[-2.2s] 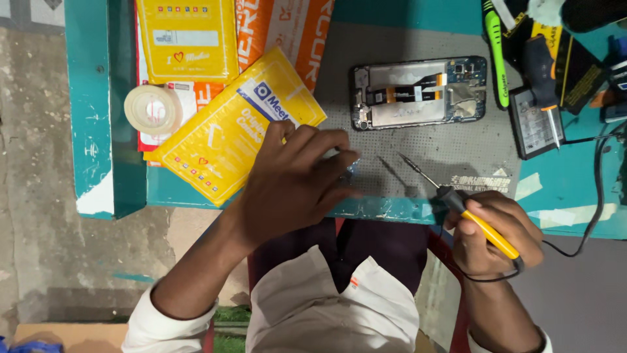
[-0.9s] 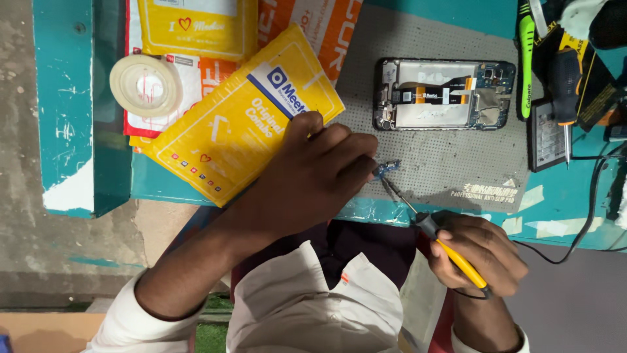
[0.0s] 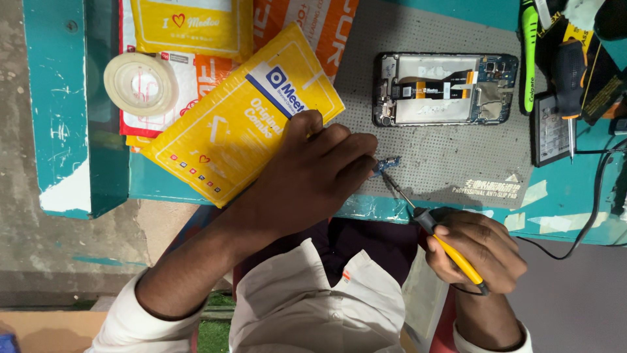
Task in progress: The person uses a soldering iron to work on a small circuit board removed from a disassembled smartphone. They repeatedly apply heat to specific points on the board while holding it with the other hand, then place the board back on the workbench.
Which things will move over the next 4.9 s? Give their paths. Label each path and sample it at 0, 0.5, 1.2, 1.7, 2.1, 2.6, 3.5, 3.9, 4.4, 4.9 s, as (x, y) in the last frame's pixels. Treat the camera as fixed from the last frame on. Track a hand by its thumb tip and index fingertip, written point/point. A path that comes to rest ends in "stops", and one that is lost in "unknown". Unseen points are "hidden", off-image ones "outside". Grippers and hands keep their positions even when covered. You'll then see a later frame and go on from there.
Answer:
yellow-handled soldering iron: (435, 234) (435, 234) (434, 232) (435, 232) (435, 232) (434, 231) (435, 233) (473, 223) (509, 183) (525, 192)
small blue circuit board: (386, 165) (386, 164) (385, 163) (385, 163) (386, 162) (384, 162) (386, 164) (385, 164) (392, 173) (407, 164)
left hand: (357, 178)/(366, 161) (359, 178)/(366, 160) (359, 176)/(364, 159) (361, 176)/(365, 158) (362, 174)/(365, 157) (361, 174)/(364, 157) (361, 176)/(365, 162) (368, 177)/(365, 171) (379, 186)/(379, 174) (493, 33)/outside
right hand: (431, 229)/(442, 226) (432, 228)/(443, 227) (429, 229)/(442, 226) (431, 228)/(441, 226) (433, 226)/(442, 225) (431, 225)/(441, 226) (433, 228)/(442, 226) (465, 227)/(479, 223) (508, 191)/(517, 182) (519, 200)/(534, 194)

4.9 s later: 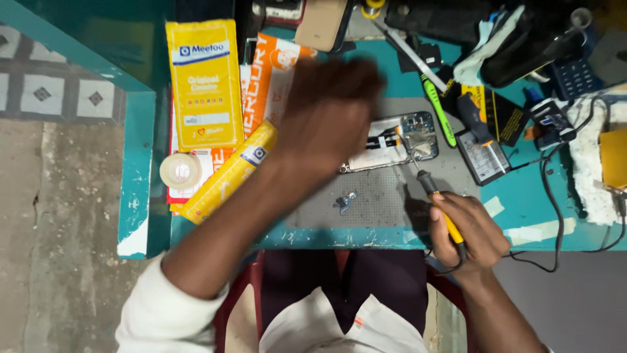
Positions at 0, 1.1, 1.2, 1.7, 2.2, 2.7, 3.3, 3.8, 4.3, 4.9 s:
yellow-handled soldering iron: (436, 197) (429, 194) (428, 194) (452, 136) (431, 138) (426, 138) stops
yellow solder wire spool: (372, 8) (393, 65) (397, 70) (396, 74) (394, 62) stops
left hand: (361, 110)/(373, 91) (402, 59)/(382, 50) (401, 56)/(378, 54) (383, 95)/(391, 74) (372, 70)/(392, 67) (372, 67)/(391, 64) stops
right hand: (436, 204)/(440, 196) (430, 202)/(434, 194) (428, 204)/(432, 195) (449, 142)/(453, 128) (430, 145)/(431, 132) (425, 150)/(426, 136) stops

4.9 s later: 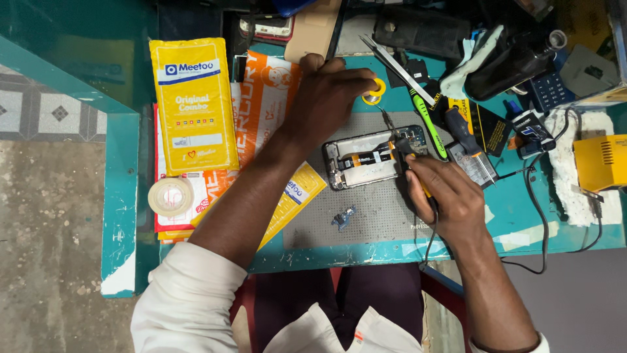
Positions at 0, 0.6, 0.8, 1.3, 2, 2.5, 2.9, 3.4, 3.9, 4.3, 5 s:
yellow-handled soldering iron: (410, 159) (409, 158) (408, 158) (409, 157) (405, 157) (407, 158) (407, 159) (403, 157) (402, 157) (403, 156) (430, 176)
yellow solder wire spool: (373, 91) (373, 92) (373, 91) (372, 94) (372, 93) (372, 94) (372, 94) (371, 90) (368, 88) (370, 89) (365, 101)
left hand: (356, 92)/(371, 91) (356, 91)/(371, 91) (356, 91)/(370, 92) (354, 93)/(370, 94) (354, 92)/(370, 94) (356, 93)/(370, 94) (356, 93)/(370, 94) (353, 92)/(367, 89) (354, 91)/(367, 87) (358, 93)/(367, 89) (355, 88)/(376, 79)
right hand: (410, 171)/(411, 159) (408, 172)/(409, 160) (407, 172)/(408, 159) (408, 171)/(409, 158) (405, 173)/(405, 160) (406, 172)/(406, 158) (406, 172)/(407, 159) (403, 171)/(402, 158) (402, 172)/(402, 158) (402, 173)/(403, 158) (430, 186)/(432, 175)

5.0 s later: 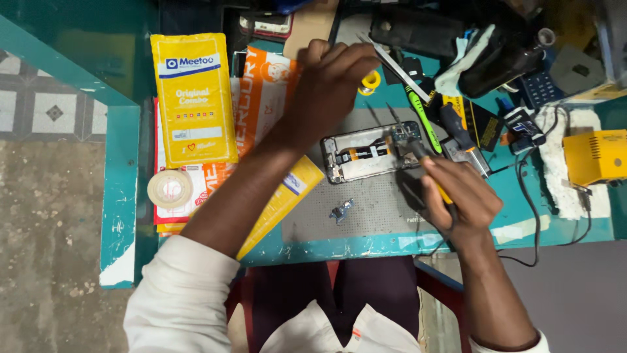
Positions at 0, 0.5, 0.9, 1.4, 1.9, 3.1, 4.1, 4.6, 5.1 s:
yellow-handled soldering iron: (427, 163) (441, 248) (410, 260) (407, 259) stops
left hand: (356, 73)/(377, 64) (337, 188)/(340, 171) (334, 242)/(322, 219) (328, 238)/(323, 219) stops
right hand: (428, 172)/(430, 161) (443, 258)/(449, 241) (414, 257)/(419, 252) (405, 257)/(413, 250) (403, 259)/(411, 254) stops

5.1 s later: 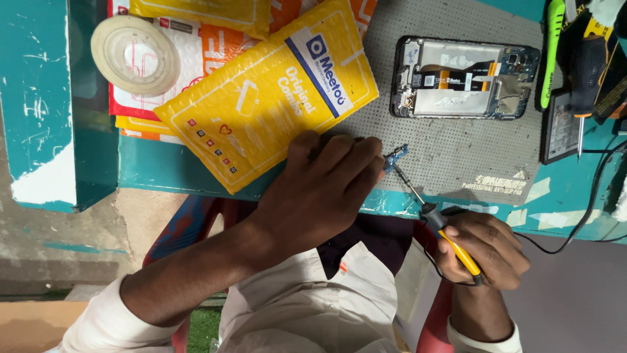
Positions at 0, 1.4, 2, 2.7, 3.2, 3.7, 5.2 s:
yellow-handled soldering iron: (441, 230) (448, 231) (499, 282) (509, 268) (521, 284) (446, 241) (416, 235)
small blue circuit board: (394, 158) (394, 159) (402, 162) (402, 167) (402, 168) (393, 168) (386, 161)
left hand: (371, 182)/(371, 160) (376, 183)/(370, 161) (378, 181)/(382, 168) (383, 181)/(387, 174) (383, 180)/(389, 173) (372, 183)/(376, 172) (365, 183)/(364, 163)
right hand: (443, 232)/(452, 227) (452, 235)/(462, 229) (496, 287)/(500, 284) (493, 268)/(505, 262) (498, 283)/(526, 281) (442, 243)/(453, 234) (413, 235)/(421, 225)

